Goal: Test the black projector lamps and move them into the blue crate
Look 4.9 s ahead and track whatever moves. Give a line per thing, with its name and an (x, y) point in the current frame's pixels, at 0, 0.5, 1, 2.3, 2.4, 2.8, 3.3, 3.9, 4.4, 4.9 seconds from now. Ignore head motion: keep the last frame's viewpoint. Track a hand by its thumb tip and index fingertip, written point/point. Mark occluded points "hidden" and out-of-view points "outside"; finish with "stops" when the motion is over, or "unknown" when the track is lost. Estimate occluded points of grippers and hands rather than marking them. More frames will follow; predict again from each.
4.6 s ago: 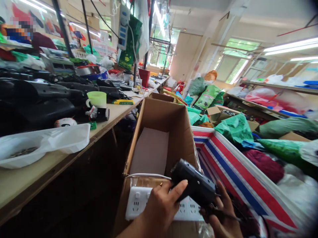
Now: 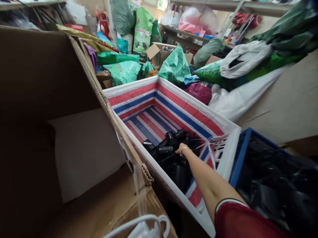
black projector lamp: hidden hidden (206, 187) (239, 213) (227, 203) (210, 195) hidden hidden hidden outside
right hand: (175, 148)/(177, 147) (171, 158)/(171, 156) (219, 153)/(219, 154) unknown

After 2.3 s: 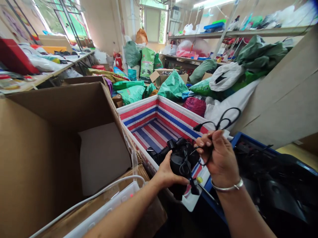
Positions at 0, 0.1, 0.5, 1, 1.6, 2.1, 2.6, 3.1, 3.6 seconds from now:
black projector lamp: (180, 165) (178, 164) (168, 159) (163, 191) (121, 221) (108, 222) (118, 218) (105, 183) (29, 201)
left hand: (189, 186)/(173, 149) (181, 182)/(175, 150) (174, 165)/(183, 145) (154, 216)/(140, 161) outside/(89, 223) outside/(88, 216) outside outside/(50, 219) outside
right hand: (218, 130)/(211, 140) (219, 136)/(216, 146) (215, 162)/(215, 158) (171, 218)/(176, 171) (128, 236)/(141, 187) outside/(127, 192) (145, 193)/(143, 177) (163, 229)/(158, 202) unknown

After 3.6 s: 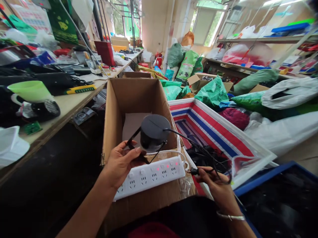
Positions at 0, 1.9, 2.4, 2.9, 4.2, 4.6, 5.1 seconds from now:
black projector lamp: (154, 133) (157, 136) (143, 109) (159, 108) (163, 110) (163, 109) (158, 118)
left hand: (144, 149)/(135, 145) (145, 151)/(141, 144) (129, 117)/(125, 115) (137, 113)/(132, 111) (138, 115)/(135, 112) (137, 115)/(134, 111) (139, 125)/(135, 121)

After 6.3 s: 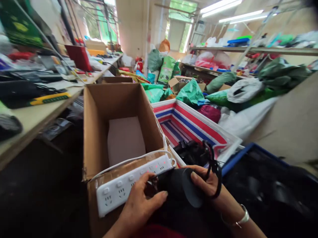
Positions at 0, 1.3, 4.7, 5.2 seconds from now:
black projector lamp: (180, 187) (195, 221) hidden hidden
left hand: (165, 192)/(160, 180) (197, 226)/(185, 201) unknown
right hand: (189, 174)/(182, 169) (209, 209)/(203, 211) unknown

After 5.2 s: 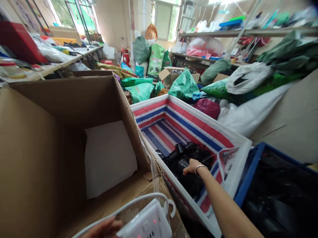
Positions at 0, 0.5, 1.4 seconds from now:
black projector lamp: (184, 166) (255, 225) outside
right hand: (185, 164)/(188, 166) outside/(235, 197) (172, 221)/(170, 192)

